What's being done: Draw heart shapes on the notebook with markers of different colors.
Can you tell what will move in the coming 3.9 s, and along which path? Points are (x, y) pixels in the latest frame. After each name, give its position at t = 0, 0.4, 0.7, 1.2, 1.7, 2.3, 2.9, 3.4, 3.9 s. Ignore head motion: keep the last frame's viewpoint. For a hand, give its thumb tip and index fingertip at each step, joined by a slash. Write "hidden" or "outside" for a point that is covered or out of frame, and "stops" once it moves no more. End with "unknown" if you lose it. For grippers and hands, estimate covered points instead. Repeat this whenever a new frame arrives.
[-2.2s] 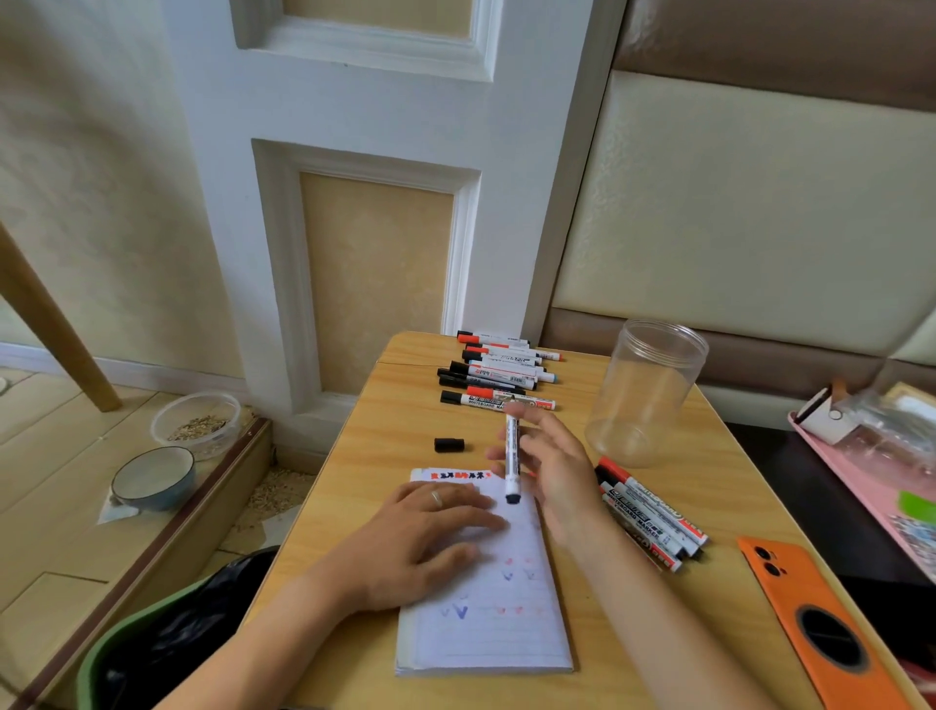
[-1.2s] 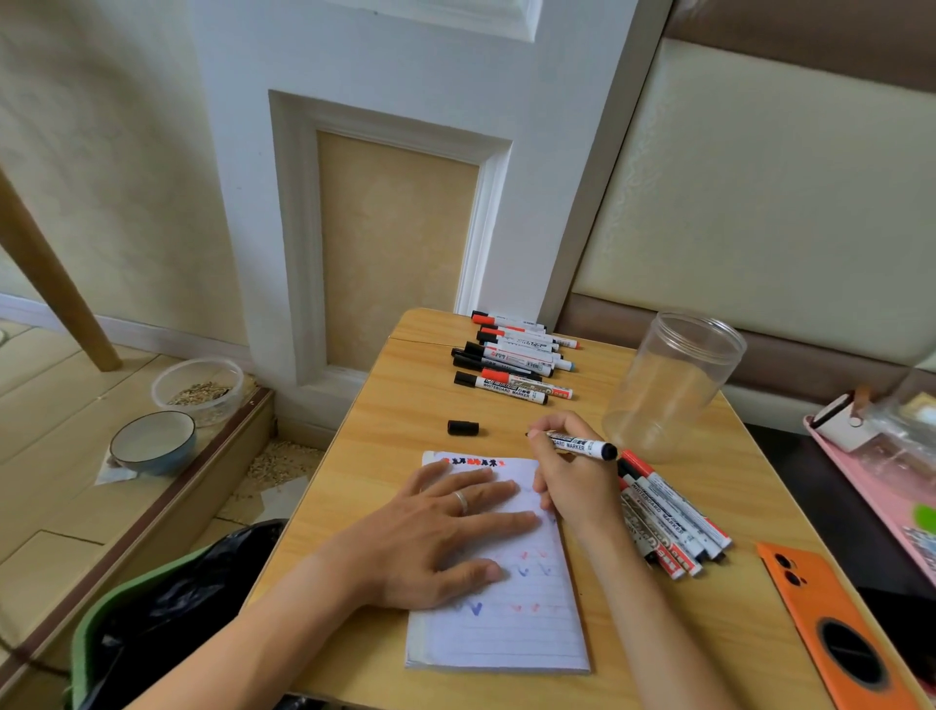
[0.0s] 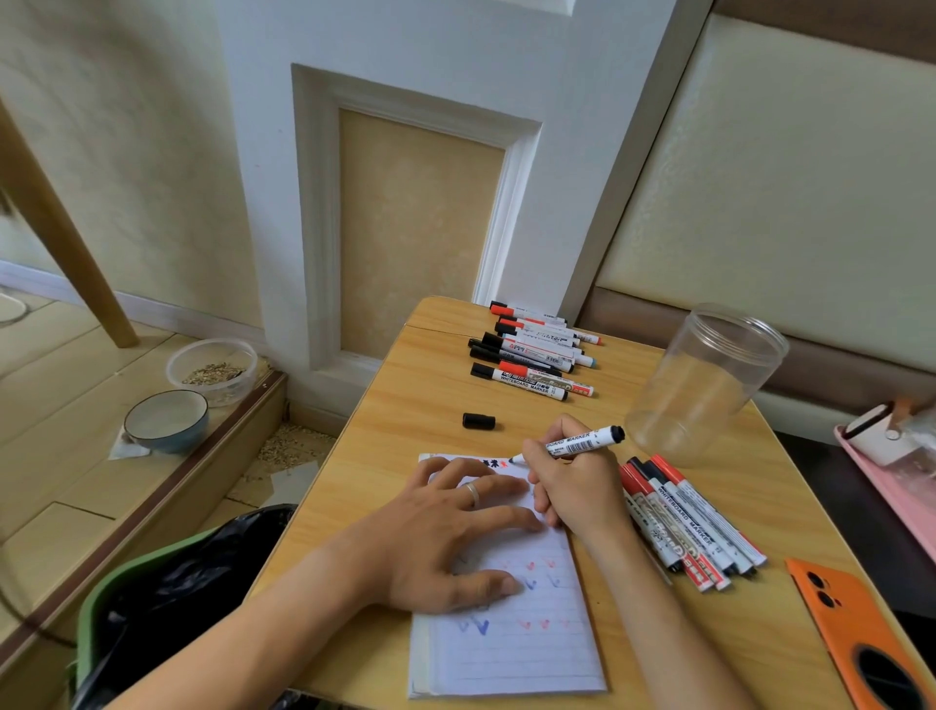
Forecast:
white marker with black ends: (575, 445) (576, 444) (576, 445) (572, 444) (574, 445) (574, 465) (549, 468) (559, 480) (550, 475)
black marker cap: (478, 422) (478, 422) (478, 422) (478, 422) (478, 422) (478, 422) (481, 425) (468, 455) (481, 469)
left hand: (515, 575)/(547, 512) (516, 573)/(545, 512) (515, 576)/(544, 513) (516, 574)/(544, 514) (514, 577)/(542, 516) (499, 512)/(495, 488) (472, 422)/(479, 411) (452, 463)/(465, 456) (489, 483)/(499, 462)
right hand: (528, 443)/(545, 457) (531, 444)/(548, 457) (529, 447)/(546, 459) (526, 444)/(542, 457) (529, 447)/(544, 459) (537, 451)/(546, 465) (521, 449)/(538, 465) (511, 456)/(527, 467) (499, 462)/(516, 471)

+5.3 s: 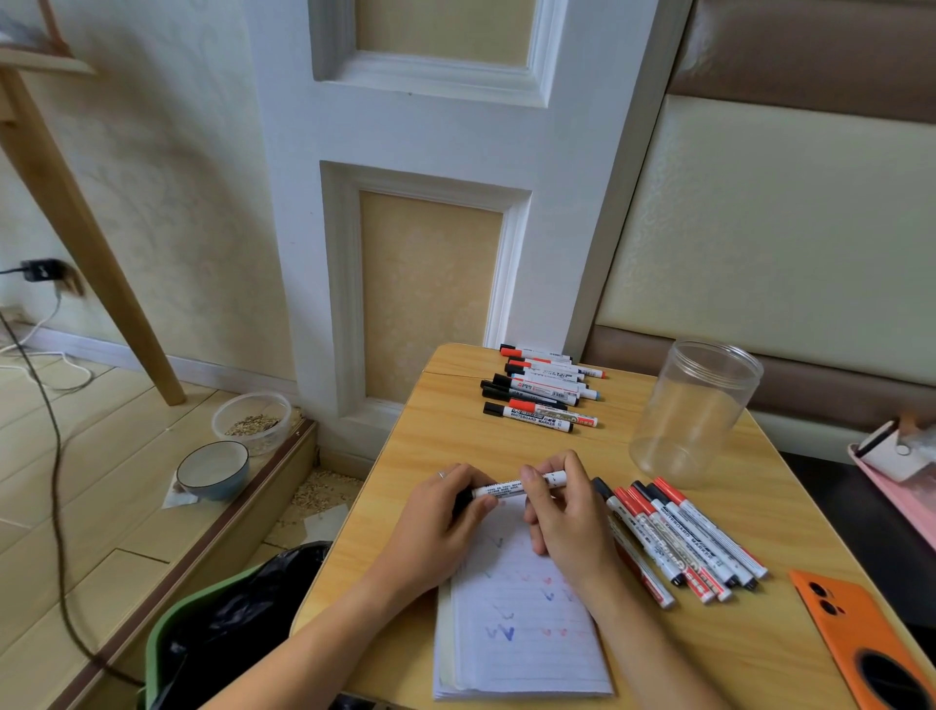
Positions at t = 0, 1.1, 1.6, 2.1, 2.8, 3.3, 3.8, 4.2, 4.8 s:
white marker with black ends: (518, 486) (625, 545) (619, 549) hidden hidden hidden (622, 551) stops
black marker cap: (462, 499) (573, 487) (573, 490) hidden hidden hidden (570, 485) stops
white marker with black ends: (535, 419) (535, 419) (535, 419) (535, 419) (519, 416) (515, 491) (507, 502) (504, 502) (511, 506)
black marker cap: (493, 410) (493, 410) (493, 410) (493, 410) (493, 406) (496, 486) (496, 496) (493, 494) (480, 454)
left hand: (494, 493)/(495, 494) (501, 545)/(508, 531) (507, 557)/(508, 530) (508, 516)/(517, 521) (489, 507)/(492, 500) (500, 486)/(500, 491) (496, 487)/(490, 503) (488, 484)/(489, 497) (484, 451)/(490, 447)
right hand: (523, 470)/(537, 483) (604, 550)/(589, 537) (595, 549)/(591, 537) (557, 455)/(550, 456) (529, 420)/(529, 412) (517, 498)/(516, 492) (503, 502)/(515, 501) (494, 505)/(511, 502) (500, 502)/(527, 514)

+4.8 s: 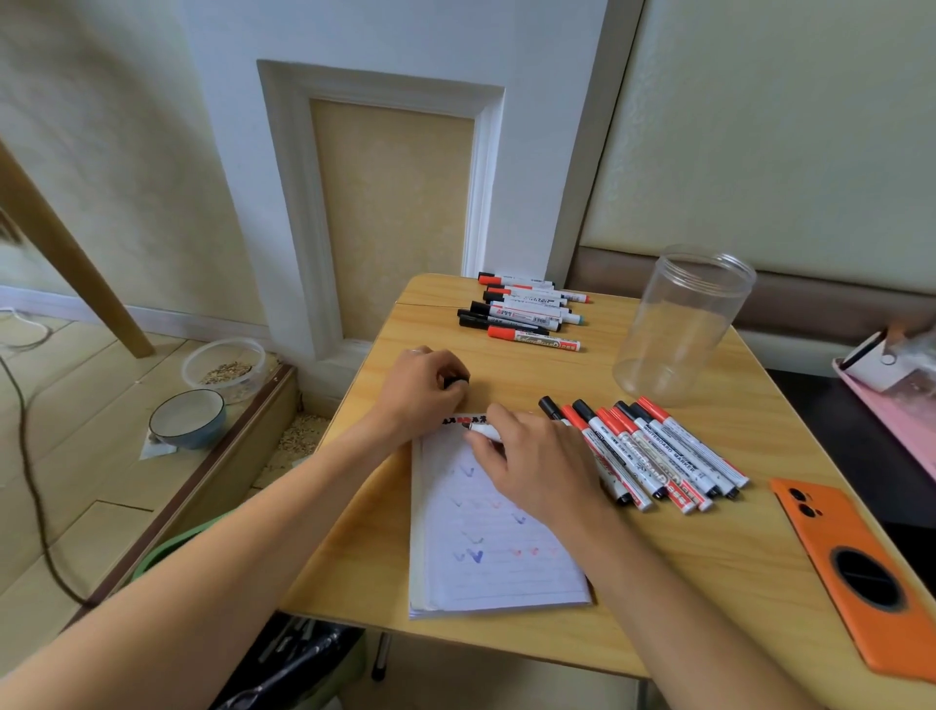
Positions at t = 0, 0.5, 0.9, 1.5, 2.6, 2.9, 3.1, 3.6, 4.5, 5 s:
white marker with black ends: (488, 432) (498, 426) (529, 382) (564, 387) (555, 394) (557, 392) (555, 392) (556, 392) (554, 393) (547, 415)
left hand: (461, 380)/(467, 375) (439, 393)/(444, 375) (476, 439)/(476, 402) (508, 500)/(537, 460) (505, 501)/(533, 459) (505, 502)/(532, 459) (505, 503)/(533, 461) (504, 503)/(532, 459) (504, 502)/(532, 462) (480, 436)/(471, 413)
right hand: (476, 428)/(505, 439) (481, 421)/(509, 434) (531, 392)/(536, 385) (525, 382)/(533, 379) (514, 397)/(528, 411) (519, 398)/(532, 410) (517, 396)/(530, 409) (516, 398)/(528, 410) stops

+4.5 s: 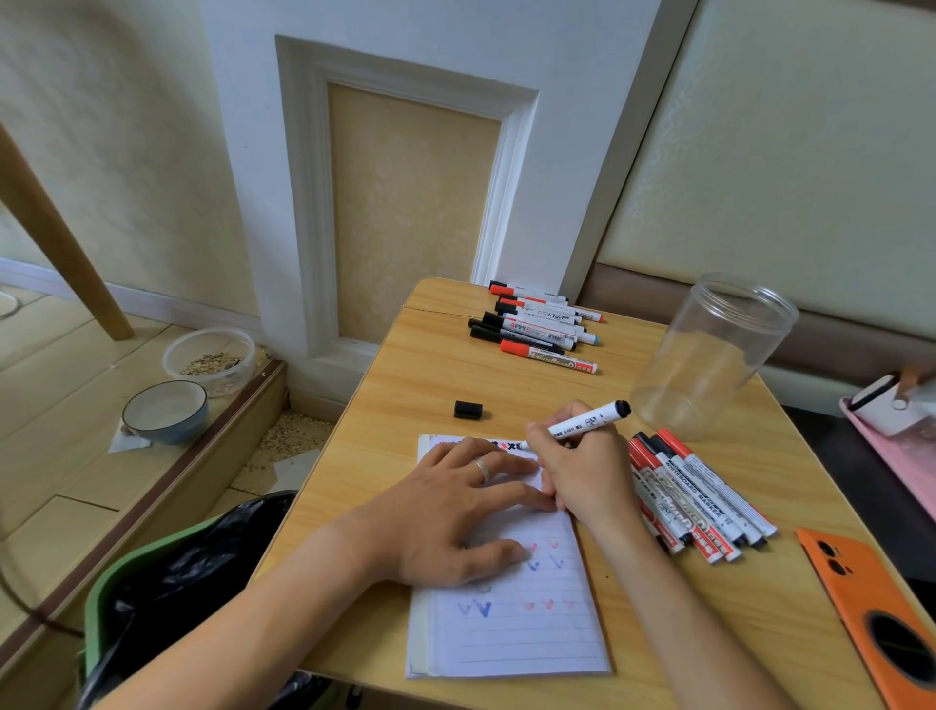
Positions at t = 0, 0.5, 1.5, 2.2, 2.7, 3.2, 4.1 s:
white marker with black ends: (581, 423) (575, 449) (555, 459) (524, 442) (527, 470) (528, 466) (598, 490)
black marker cap: (468, 410) (477, 409) (480, 415) (480, 415) (480, 435) (485, 432) (564, 444)
left hand: (523, 543)/(553, 497) (496, 464)/(489, 438) (473, 428)/(490, 414) (508, 427)/(507, 413) (514, 437)/(489, 437) (518, 434)/(499, 414) (509, 482)/(485, 429)
right hand: (532, 424)/(544, 438) (533, 428)/(548, 444) (515, 438)/(518, 437) (543, 432)/(539, 445) (505, 465)/(511, 462) (510, 459)/(516, 459) (594, 475)/(608, 467)

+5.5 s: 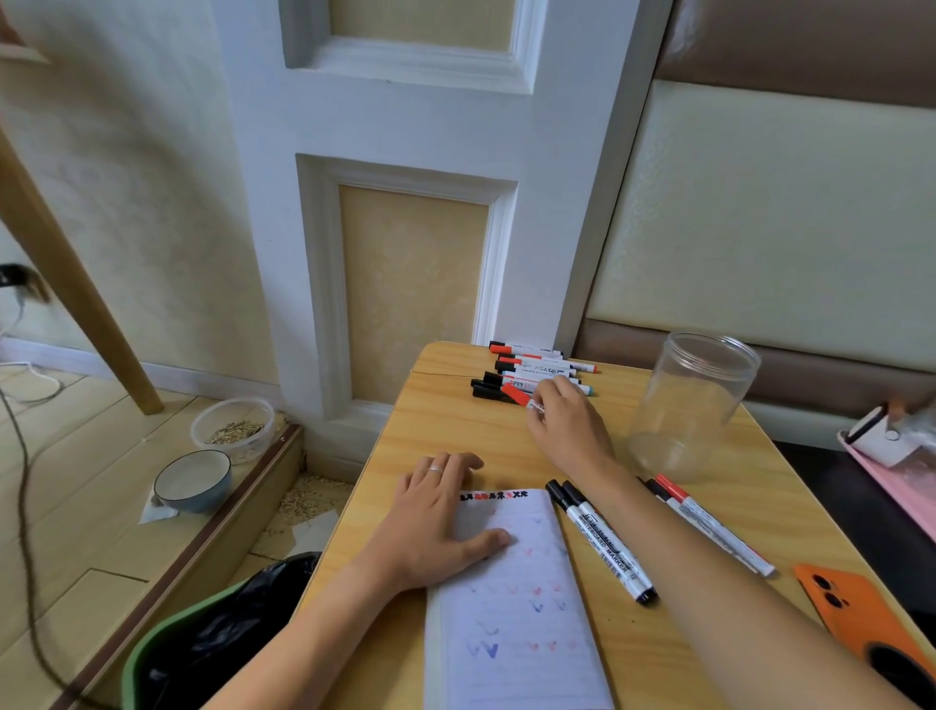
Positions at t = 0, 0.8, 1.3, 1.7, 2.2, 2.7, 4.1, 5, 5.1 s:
red and white marker: (537, 405) (519, 521) (507, 520) (505, 518) (516, 522) (517, 524) (574, 476) stops
red marker cap: (515, 394) (495, 511) (486, 509) (485, 507) (462, 472) (476, 468) (468, 482) stops
left hand: (511, 532)/(484, 467) (489, 501)/(489, 508) (476, 502)/(474, 512) (473, 498)/(475, 510) (465, 468)/(461, 465) (474, 460)/(468, 445) (529, 593)/(552, 546) (508, 602)/(541, 549) (509, 600)/(540, 547)
right hand: (534, 403)/(535, 398) (502, 526)/(517, 516) (492, 530)/(507, 525) (491, 521)/(496, 507) (509, 521)/(518, 521) (512, 523)/(518, 522) (532, 453)/(530, 459) (532, 477)/(544, 492) (532, 482)/(544, 493)

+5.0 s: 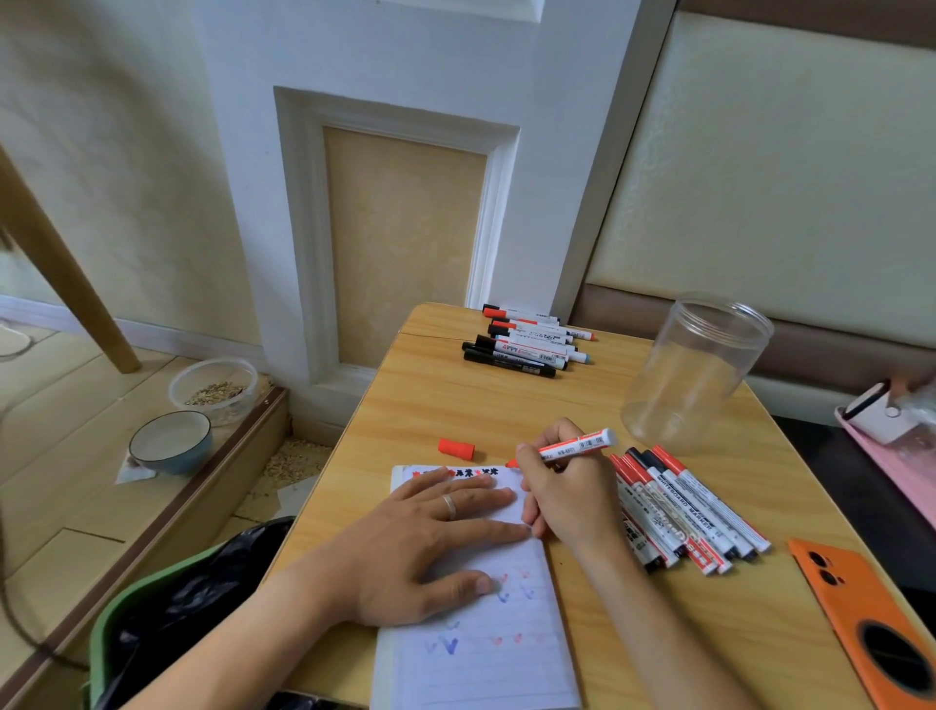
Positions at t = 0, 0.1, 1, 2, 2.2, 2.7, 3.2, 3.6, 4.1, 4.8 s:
red and white marker: (567, 448) (568, 446) (565, 443) (561, 444) (565, 444) (558, 446) (543, 470) (550, 464) (546, 463) (532, 457)
left hand: (495, 574)/(531, 519) (495, 572)/(531, 518) (498, 571)/(528, 518) (496, 571)/(528, 521) (497, 572)/(527, 521) (495, 572)/(528, 521) (463, 486)/(461, 462) (448, 459)/(461, 450) (450, 448)/(462, 441) (482, 468)/(482, 459)
right hand: (524, 444)/(536, 460) (524, 450)/(537, 462) (522, 451)/(533, 464) (519, 452)/(530, 463) (522, 454)/(533, 465) (516, 455)/(528, 465) (505, 451)/(524, 464) (503, 452)/(513, 459) (496, 456)/(501, 454) (549, 431)/(529, 447)

